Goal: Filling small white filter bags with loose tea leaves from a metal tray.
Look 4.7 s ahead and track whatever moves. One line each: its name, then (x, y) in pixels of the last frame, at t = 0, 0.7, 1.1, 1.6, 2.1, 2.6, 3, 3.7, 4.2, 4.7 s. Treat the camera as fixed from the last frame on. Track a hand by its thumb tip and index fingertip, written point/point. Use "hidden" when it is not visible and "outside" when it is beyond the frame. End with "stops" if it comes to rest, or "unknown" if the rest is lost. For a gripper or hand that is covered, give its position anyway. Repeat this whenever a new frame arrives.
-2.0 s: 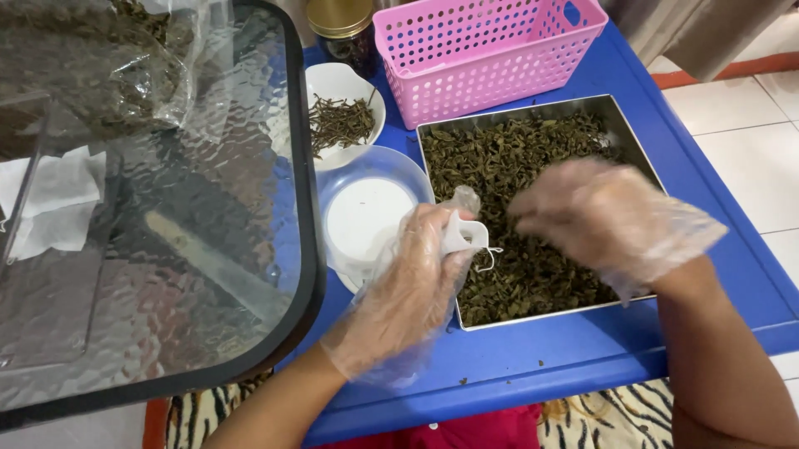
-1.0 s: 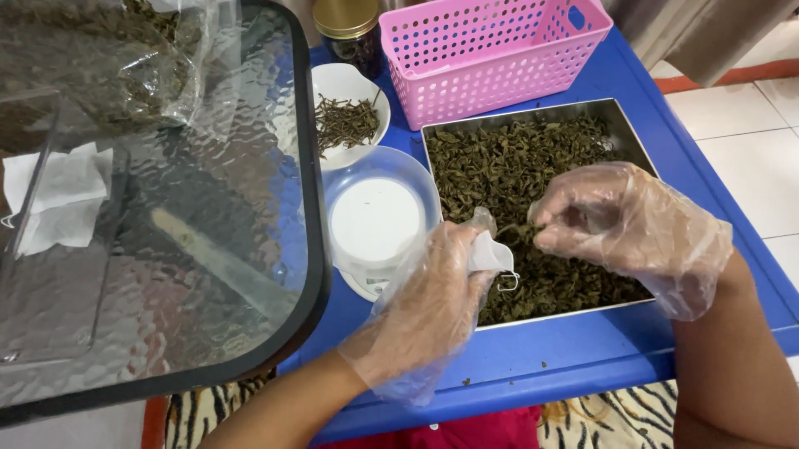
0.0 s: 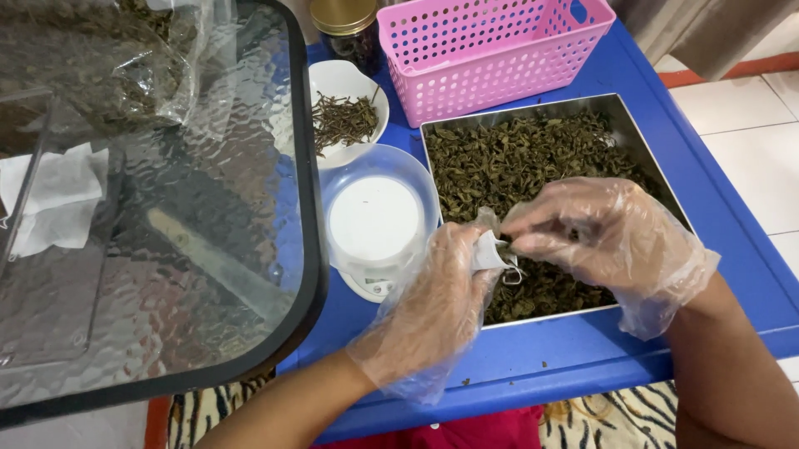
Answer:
white drawstring filter bag: (488, 253) (484, 251) (472, 240) (469, 243) (490, 241) (485, 272) (490, 226) (499, 223) (481, 243) (474, 246)
left hand: (492, 271)/(487, 233) (496, 266)/(487, 223) (483, 257)/(478, 222) (476, 260)/(477, 222) (500, 271)/(492, 234) (473, 252)/(476, 253) (483, 256)/(472, 223) (486, 260)/(475, 226) (494, 269)/(485, 221) (483, 271)/(492, 231)
right hand: (521, 247)/(503, 235) (512, 255)/(499, 245) (522, 229)/(503, 217) (490, 286)/(484, 242) (512, 257)/(507, 231) (522, 271)/(495, 267) (535, 229)/(513, 218) (505, 237)/(524, 228) (500, 247)/(493, 241) (510, 259)/(498, 239)

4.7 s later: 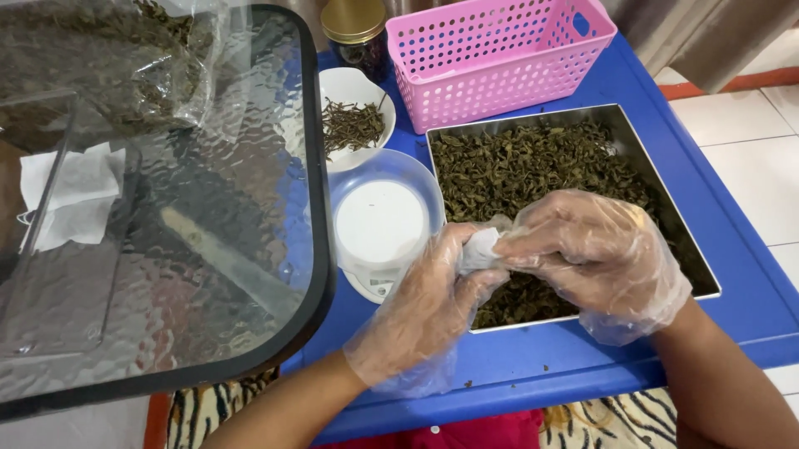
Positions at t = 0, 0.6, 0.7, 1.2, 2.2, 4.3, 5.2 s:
left hand: (490, 273)/(497, 236) (494, 270)/(493, 245) (497, 271)/(496, 242) (501, 276)/(493, 245) (488, 268)/(478, 215) (494, 271)/(488, 238) (496, 263)/(489, 232)
right hand: (515, 263)/(504, 243) (495, 280)/(499, 249) (498, 273)/(503, 253) (519, 257)/(502, 255) (521, 270)/(513, 271) (519, 243)/(519, 242) (547, 233)/(548, 221)

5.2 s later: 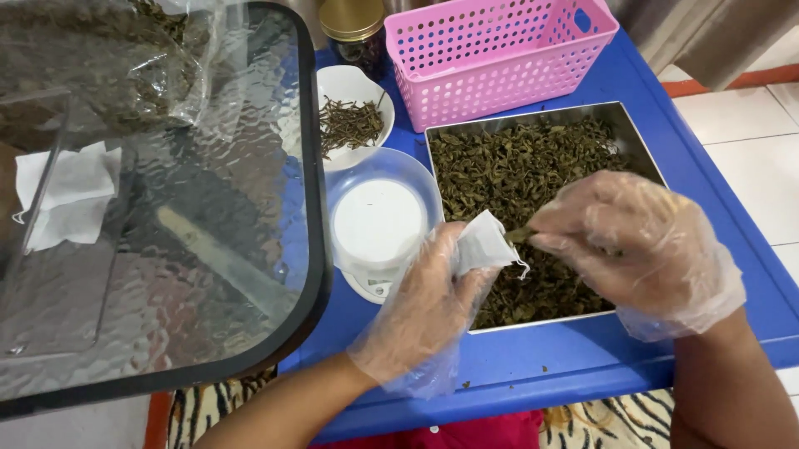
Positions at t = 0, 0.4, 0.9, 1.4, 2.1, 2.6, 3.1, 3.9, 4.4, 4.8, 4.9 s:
white drawstring filter bag: (483, 244) (493, 254) (469, 241) (486, 265) (489, 255) (488, 244) (495, 247) (456, 257) (375, 188) (347, 227) (347, 227)
left hand: (492, 263)/(486, 231) (495, 271)/(497, 246) (476, 258)/(474, 224) (473, 253)/(480, 241) (476, 257)/(480, 238) (492, 275)/(491, 244) (498, 275)/(504, 247) (474, 270)/(471, 259) (282, 245)/(308, 202) (151, 267)/(231, 193) (152, 269)/(230, 193)
right hand: (545, 232)/(546, 220) (534, 235)/(524, 236) (503, 275)/(486, 227) (528, 235)/(495, 237) (510, 251)/(499, 246) (513, 247)/(509, 242) (508, 258)/(523, 240) (507, 240)/(507, 231) (420, 181)/(399, 169) (405, 170)/(403, 174) (416, 164)/(413, 161)

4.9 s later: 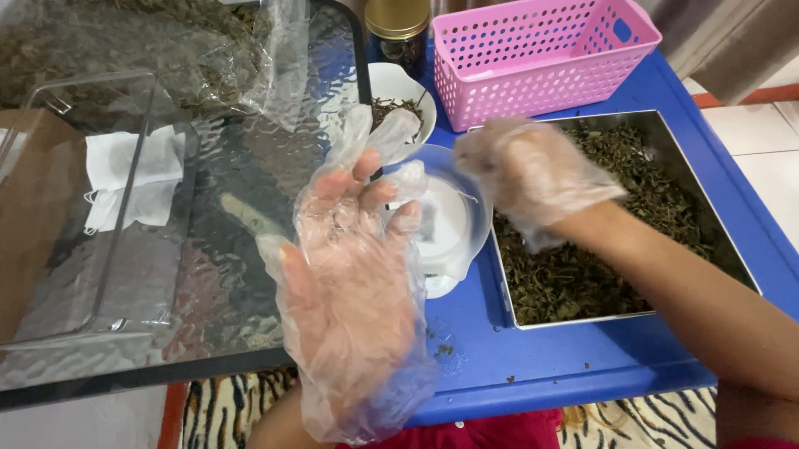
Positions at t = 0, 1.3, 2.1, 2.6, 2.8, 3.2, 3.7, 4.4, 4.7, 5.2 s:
white drawstring filter bag: (427, 218) (427, 218) (437, 209) (529, 231) (536, 232) (535, 226) (534, 226) (84, 179) (121, 185) (129, 182)
left hand: (282, 249)/(344, 179) (288, 244)/(338, 174) (416, 233)/(429, 175) (527, 249)/(506, 180) (539, 242)/(524, 218) (533, 235)/(517, 223) (516, 230)/(504, 234) (437, 195)/(440, 148) (428, 191)/(438, 155) (459, 195)/(461, 174)
right hand: (474, 161)/(466, 158) (643, 106)/(651, 77) (438, 215)/(447, 196) (535, 216)/(534, 201) (563, 218)/(557, 214) (549, 222)/(550, 219) (558, 168)/(554, 175) (52, 124)/(25, 153) (95, 151)/(76, 168) outside/(162, 2)

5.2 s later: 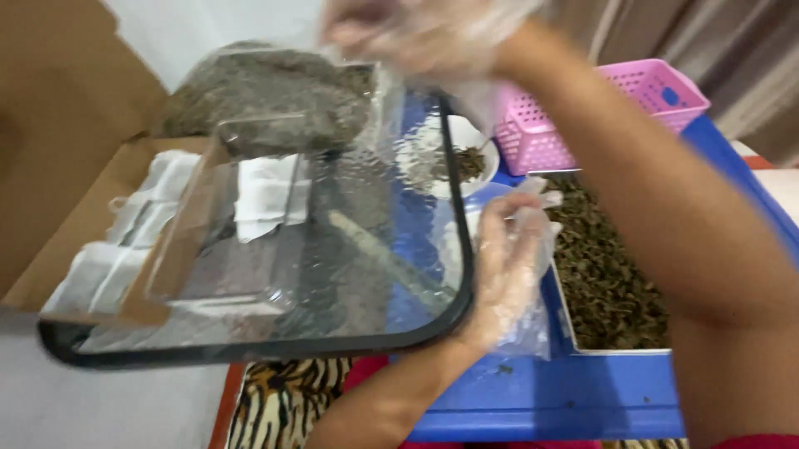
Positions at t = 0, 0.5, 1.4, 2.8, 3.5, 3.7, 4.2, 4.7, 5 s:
white drawstring filter bag: hidden hidden (625, 79) (614, 221) (589, 241) (591, 242) (589, 242) (591, 238) (581, 243)
left hand: (536, 219)/(534, 204) (525, 227)/(517, 197) (567, 231)/(541, 193) (599, 257)/(596, 249) (599, 255)/(595, 244) (600, 258)/(594, 250) (594, 259)/(599, 249) (588, 261)/(591, 268) (584, 255)/(586, 258)
right hand: (332, 42)/(339, 72) (551, 127)/(562, 128) (649, 88)/(651, 82) (612, 259)/(609, 250) (605, 261)/(600, 248) (610, 257)/(602, 256) (609, 256)/(599, 246) (613, 256)/(619, 245) (611, 257)/(599, 235)

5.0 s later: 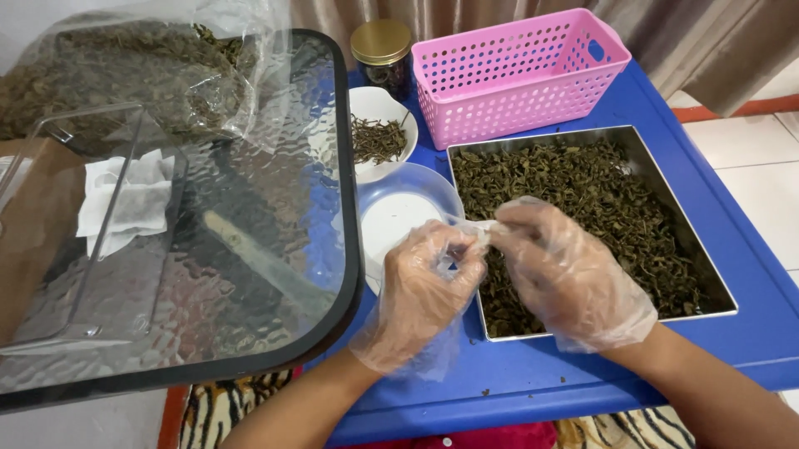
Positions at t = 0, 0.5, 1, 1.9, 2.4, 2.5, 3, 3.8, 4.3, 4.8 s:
white drawstring filter bag: (476, 229) (493, 228) (502, 260) (542, 289) (525, 269) (522, 263) (519, 196) (496, 216) (478, 235) (501, 261)
left hand: (474, 245)/(475, 248) (500, 256)/(471, 200) (518, 283)/(506, 228) (501, 265)/(496, 262) (499, 262)/(498, 235) (504, 263)/(501, 234) (505, 259)/(506, 248) (480, 257)/(483, 260) (482, 265)/(475, 276) (524, 297)/(500, 209)
right hand: (509, 243)/(494, 220) (524, 255)/(515, 246) (511, 275)/(511, 266) (540, 209)/(530, 205) (559, 300)/(535, 279) (561, 283)/(543, 280) (537, 213)/(536, 217) (510, 248)/(509, 240) (509, 269)/(489, 243) (534, 284)/(503, 284)

